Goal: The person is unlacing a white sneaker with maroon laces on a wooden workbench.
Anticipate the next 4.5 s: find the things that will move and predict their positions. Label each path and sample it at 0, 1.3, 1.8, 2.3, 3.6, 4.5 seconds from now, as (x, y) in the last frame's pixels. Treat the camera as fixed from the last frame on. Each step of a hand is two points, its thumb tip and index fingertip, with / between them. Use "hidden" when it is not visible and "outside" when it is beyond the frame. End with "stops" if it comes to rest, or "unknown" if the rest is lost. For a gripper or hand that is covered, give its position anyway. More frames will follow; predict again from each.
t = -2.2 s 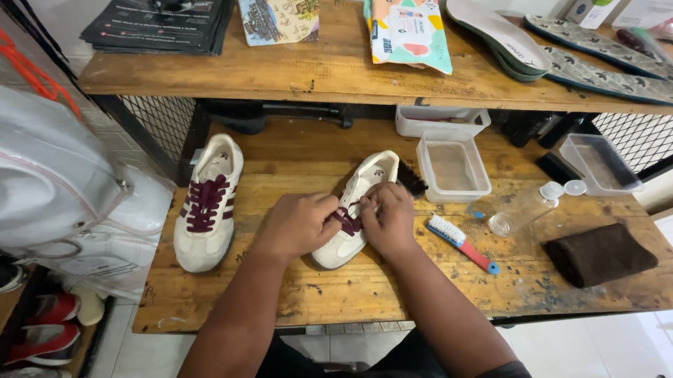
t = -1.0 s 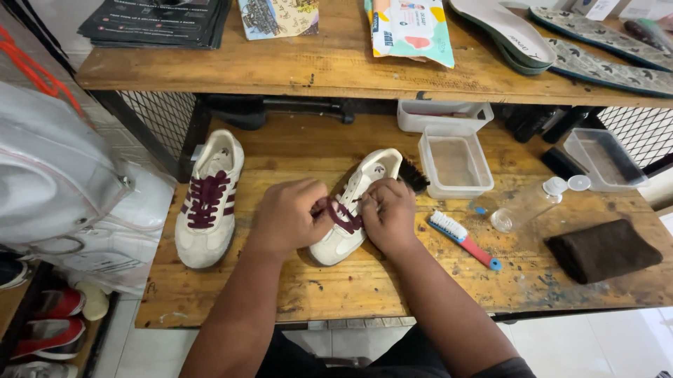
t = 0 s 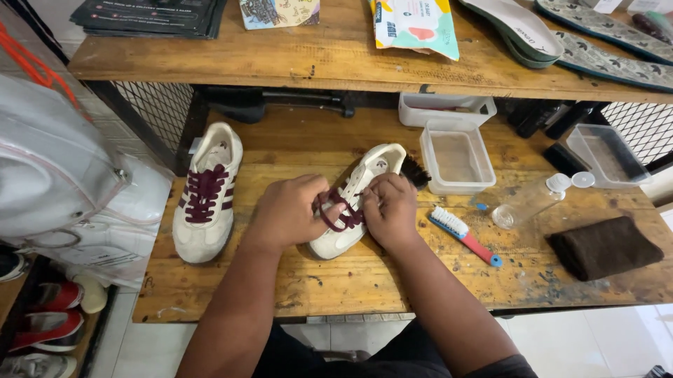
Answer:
maroon shoelace: (339, 211) (298, 194) (319, 204) (338, 212) (288, 197) (332, 209)
left hand: (341, 212)/(320, 203) (234, 163)/(237, 163) (271, 155)/(313, 182) (327, 215)/(328, 213) (189, 145)/(187, 153) (323, 196)/(324, 198)

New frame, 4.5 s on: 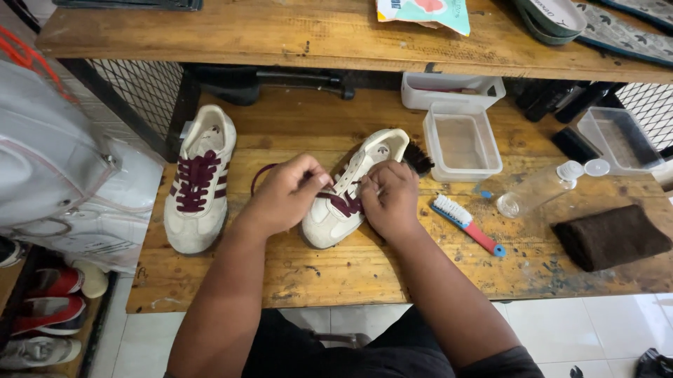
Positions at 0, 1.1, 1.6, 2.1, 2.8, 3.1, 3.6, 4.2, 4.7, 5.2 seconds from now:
maroon shoelace: (331, 196) (335, 193) (337, 180) (337, 185) (341, 181) (339, 187) (344, 184) (342, 188) (346, 185) (344, 195)
left hand: (321, 183)/(323, 185) (337, 189)/(330, 187) (337, 200)/(329, 194) (341, 219)/(328, 209) (347, 212)/(334, 210) (348, 213)/(334, 209) (350, 210)/(342, 210) (350, 211)/(340, 208) (351, 198)/(345, 201) (360, 219)/(337, 208)
right hand: (366, 178)/(378, 195) (359, 179)/(362, 165) (359, 180)/(362, 165) (350, 185)/(359, 168) (352, 185)/(361, 172) (352, 183)/(361, 173) (353, 184)/(362, 175) (352, 185)/(361, 175) (354, 179)/(366, 170) (349, 185)/(362, 176)

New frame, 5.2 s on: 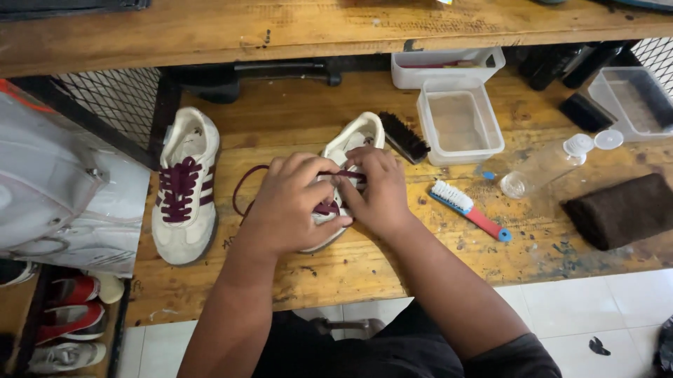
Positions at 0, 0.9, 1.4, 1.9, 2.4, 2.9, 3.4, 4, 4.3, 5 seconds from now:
white sneaker with maroon stripes: (339, 181) (334, 184) (338, 180) (335, 182) (332, 182) (328, 186) (324, 186) (329, 188) (323, 187) (328, 183)
maroon shoelace: (329, 193) (320, 191) (329, 195) (312, 194) (313, 189) (283, 191) (285, 197) (293, 203) (268, 188) (296, 202)
left hand: (347, 217)/(323, 207) (301, 188)/(297, 199) (339, 216)/(319, 209) (319, 188)/(318, 194) (312, 176)/(317, 185) (229, 179)/(244, 168) (267, 175)/(271, 151) (312, 199)/(311, 202) (209, 156)/(210, 156) (321, 215)/(309, 202)

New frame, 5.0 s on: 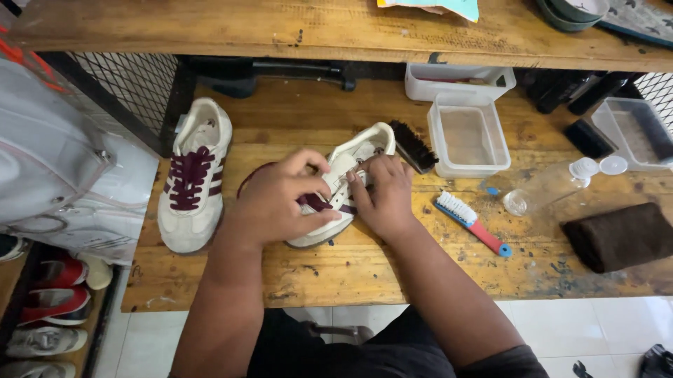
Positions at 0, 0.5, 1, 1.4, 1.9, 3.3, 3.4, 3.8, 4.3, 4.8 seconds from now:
white sneaker with maroon stripes: (340, 185) (341, 189) (344, 187) (337, 190) (334, 190) (339, 191) (339, 190) (339, 183) (331, 170) (329, 171)
maroon shoelace: (311, 200) (278, 188) (280, 188) (307, 201) (308, 208) (269, 188) (269, 187) (273, 178) (268, 187) (265, 190)
left hand: (335, 215)/(323, 200) (338, 212)/(328, 215) (357, 211)/(352, 223) (297, 176)/(289, 160) (318, 202)/(311, 201) (338, 230)/(322, 222) (338, 227)/(320, 219) (336, 220)/(312, 213) (345, 204)/(327, 202) (338, 200)/(326, 203)
right hand: (350, 177)/(362, 176) (347, 178)/(361, 177) (353, 183)/(361, 178) (351, 179)/(359, 176) (334, 200)/(342, 194) (344, 177)/(353, 169) (345, 178)/(355, 165) (348, 174)/(367, 149) (341, 185)/(351, 157) (340, 182)/(346, 153)

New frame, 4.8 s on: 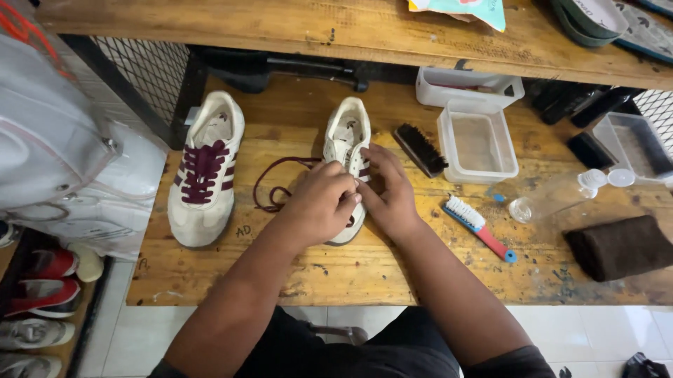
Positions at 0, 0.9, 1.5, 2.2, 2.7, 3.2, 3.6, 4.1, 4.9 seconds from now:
maroon shoelace: (282, 186) (336, 192) (344, 197) (336, 197) (338, 209) (339, 198) (340, 212) (344, 196) (331, 194)
left hand: (354, 199)/(343, 201) (360, 187)/(350, 194) (351, 204)/(342, 200) (337, 180)/(339, 154) (354, 190)/(344, 197) (354, 207)/(356, 190) (350, 195)/(344, 197) (349, 170)/(344, 172) (319, 196)/(312, 197)

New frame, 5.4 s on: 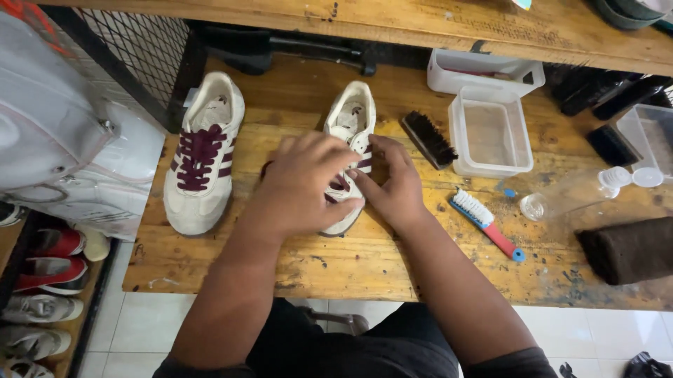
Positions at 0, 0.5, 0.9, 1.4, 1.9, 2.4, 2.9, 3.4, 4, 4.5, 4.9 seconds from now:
maroon shoelace: (335, 187) (336, 205) (339, 190) (332, 187) (328, 199) (331, 183) (326, 184) (329, 183) (323, 192) (317, 204) (319, 201)
left hand: (356, 202)/(360, 166) (353, 184)/(341, 190) (347, 165)/(342, 163) (310, 138)/(306, 137) (350, 186)/(342, 189) (351, 166)/(350, 170) (325, 155)/(320, 138) (334, 156)/(322, 134) (325, 148)/(310, 158) (328, 177)/(314, 147) (334, 165)/(315, 147)
right hand: (352, 172)/(372, 140) (356, 173)/(372, 140) (352, 172)/(373, 137) (351, 171)/(373, 137) (355, 173)/(372, 138) (352, 173)/(372, 138) (343, 195)/(345, 187) (353, 186)/(354, 189) (358, 209)/(359, 213) (338, 186)/(343, 173) (344, 179)/(348, 181)

